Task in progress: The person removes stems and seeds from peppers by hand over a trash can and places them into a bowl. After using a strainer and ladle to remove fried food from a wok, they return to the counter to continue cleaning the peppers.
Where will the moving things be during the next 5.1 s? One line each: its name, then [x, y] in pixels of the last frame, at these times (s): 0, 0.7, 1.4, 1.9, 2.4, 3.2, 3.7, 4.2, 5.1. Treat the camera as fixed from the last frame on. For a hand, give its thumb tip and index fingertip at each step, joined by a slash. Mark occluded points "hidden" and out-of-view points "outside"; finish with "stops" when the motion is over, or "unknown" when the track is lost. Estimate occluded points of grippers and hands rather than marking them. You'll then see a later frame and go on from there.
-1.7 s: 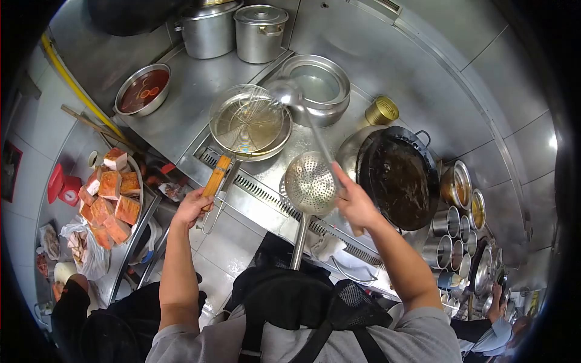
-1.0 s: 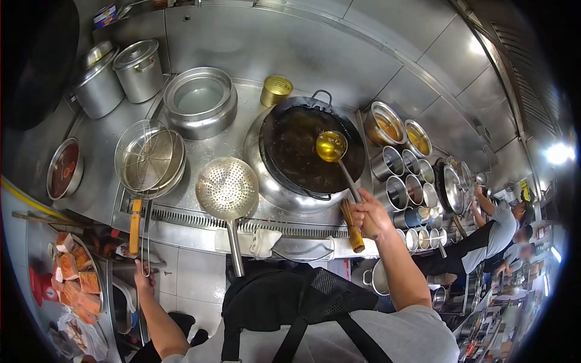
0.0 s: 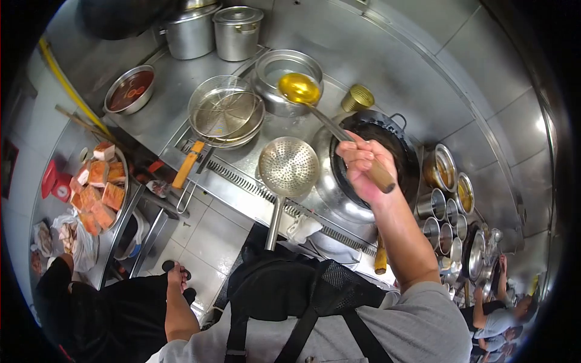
long metal ladle with wooden grip: [327, 123] [376, 133] [393, 193] [360, 137] [274, 131] [406, 249] [380, 251] [383, 244] [383, 244]
left hand: [176, 259]/[183, 266] [187, 261]/[193, 269] [201, 230]/[205, 239] [185, 259]/[191, 267] [172, 268]/[179, 276] [223, 251]/[224, 233] [348, 256]/[361, 248] [351, 321]/[359, 326] outside
right hand: [366, 139]/[353, 129] [375, 185]/[380, 155] [417, 208]/[412, 202] [391, 159]/[383, 147] [283, 167]/[281, 139] [389, 292]/[404, 275] [373, 302]/[384, 285] outside outside

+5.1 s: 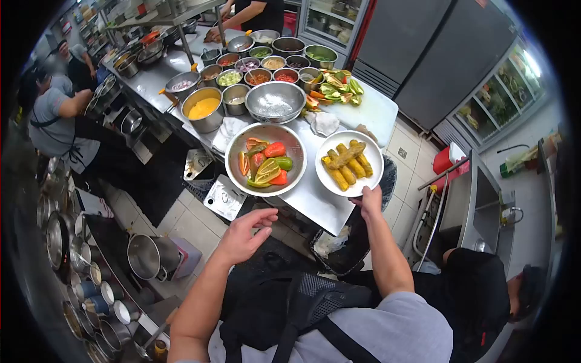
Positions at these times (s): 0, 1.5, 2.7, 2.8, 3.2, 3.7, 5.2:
white plate: [350, 163] outside outside outside outside outside outside
yellow battered roll: [347, 155] outside outside stops
yellow battered roll: [362, 160] outside outside outside outside outside outside
yellow battered roll: [353, 164] outside outside outside outside outside outside
yellow battered roll: [344, 170] outside outside outside outside outside outside
yellow battered roll: [335, 173] outside outside outside outside outside outside
left hand: [267, 226]/[273, 207] outside outside outside unknown
right hand: [363, 185]/[363, 176] outside outside outside outside outside/[146, 361] [146, 357]/[142, 354]

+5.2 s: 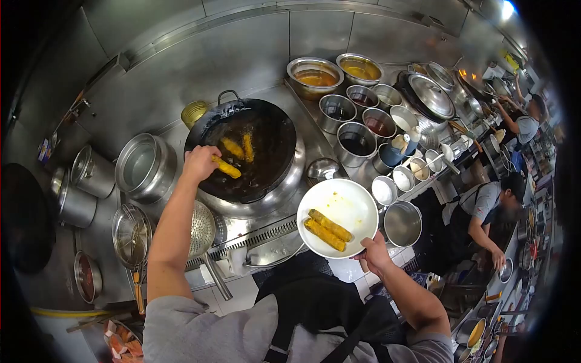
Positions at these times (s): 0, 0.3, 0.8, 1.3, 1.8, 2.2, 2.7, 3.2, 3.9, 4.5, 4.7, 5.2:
white plate: [338, 218] [342, 221] [346, 220] [341, 229] [328, 222] [325, 221] [339, 228] [356, 231] [330, 229] [334, 222] [339, 221] [398, 250]
yellow battered roll: [330, 225] [336, 228] [338, 226] [332, 244] [330, 227] [326, 208] [259, 153] [258, 149] [256, 144] stops
yellow battered roll: [325, 235] [329, 236] [331, 235] [331, 253] [318, 236] [309, 235] [324, 240] [339, 241] [305, 222] [222, 177] [228, 170] [228, 170]
left hand: [215, 164]/[218, 154] [214, 163]/[214, 153] [324, 206]/[334, 198] [313, 243]/[321, 230] [325, 226]/[327, 214] [322, 206]/[328, 192] [259, 144]/[262, 134] [311, 138]/[318, 121] [289, 224]/[292, 218] [215, 178]/[218, 168] [218, 144]/[217, 128] [352, 263]/[359, 250]
right hand: [363, 239]/[361, 224] [366, 242]/[365, 227] [368, 242]/[365, 228] [365, 245]/[361, 233] [354, 240]/[352, 225] [350, 238]/[346, 225] [360, 250]/[359, 235] [373, 255]/[373, 241] [357, 244]/[351, 232] [356, 244]/[354, 231] [359, 246]/[358, 233] [410, 276]/[408, 263]

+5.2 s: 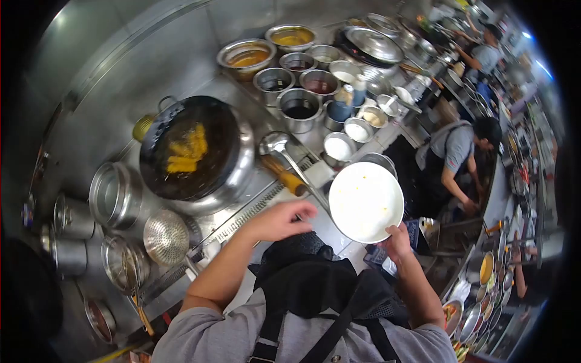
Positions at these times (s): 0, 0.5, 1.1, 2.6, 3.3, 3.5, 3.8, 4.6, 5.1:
white plate: [366, 202] [439, 250] outside outside stops
long yellow-green pepper half: hidden hidden hidden hidden [440, 345] [438, 354] outside outside outside
red pepper piece: hidden hidden hidden [453, 339] [440, 347] [436, 350] [445, 340] stops
left hand: [309, 228]/[314, 212] [300, 232]/[308, 226] [302, 239]/[303, 237] [399, 260]/[398, 258] [456, 298]/[454, 297] [456, 301]/[456, 298] [463, 331]/[471, 328] outside outside
right hand: [387, 226]/[382, 214] [439, 284]/[442, 273] outside [457, 343]/[465, 343] [434, 352]/[441, 349] [431, 359]/[441, 356] outside outside outside

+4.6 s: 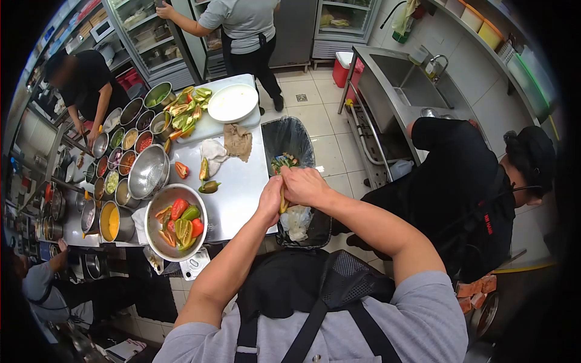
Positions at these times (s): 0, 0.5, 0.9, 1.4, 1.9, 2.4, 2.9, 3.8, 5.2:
long yellow-green pepper half: [283, 200] [288, 198] [283, 191] [289, 185] [282, 177] [284, 188] [280, 189] [280, 180] [267, 179]
left hand: [277, 172]/[289, 174] [293, 175]/[296, 190] [280, 171]/[290, 180] [285, 158]/[299, 159] [270, 154]/[287, 157] [282, 166]/[289, 165] [278, 170]/[288, 176] [274, 161]/[286, 156] [248, 190]/[257, 165]
right hand: [285, 181]/[290, 175] [297, 182]/[296, 176] [299, 179]/[302, 172] [288, 171]/[293, 178] [299, 182]/[307, 180] [289, 171]/[297, 170] [290, 174]/[292, 170] [282, 167]/[282, 172] [315, 196]/[305, 186]

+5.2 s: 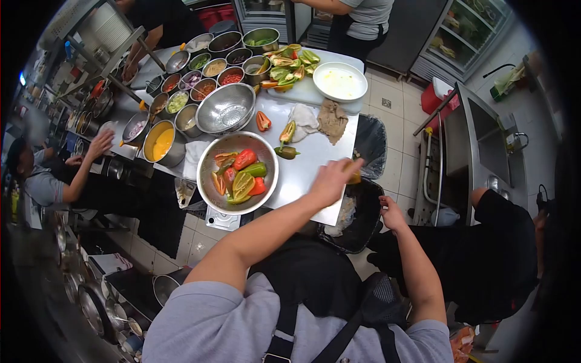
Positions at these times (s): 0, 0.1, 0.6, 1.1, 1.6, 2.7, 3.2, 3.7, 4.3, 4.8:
long yellow-green pepper half: [352, 173] [319, 168] [229, 167] stops
green pepper half: [288, 132] [288, 132] [290, 127] [304, 121] [340, 168] hidden [366, 176] [363, 181] [368, 167] [369, 170]
left hand: [339, 178]/[359, 159] [305, 175]/[322, 147] [289, 129]/[284, 107] [312, 128]/[301, 111] [344, 150]/[346, 157] [363, 166]/[369, 176] [373, 185]/[373, 177] [369, 187]/[372, 181] [371, 173]/[376, 165] [372, 188]/[383, 164]
right hand: [383, 210]/[379, 196] [382, 210]/[377, 198] [367, 207]/[368, 200] [373, 206]/[370, 198] [354, 166]/[361, 151] [365, 179]/[373, 174] [381, 183]/[386, 180] [381, 189]/[384, 185] [390, 200]/[387, 180] [403, 179]/[397, 176]

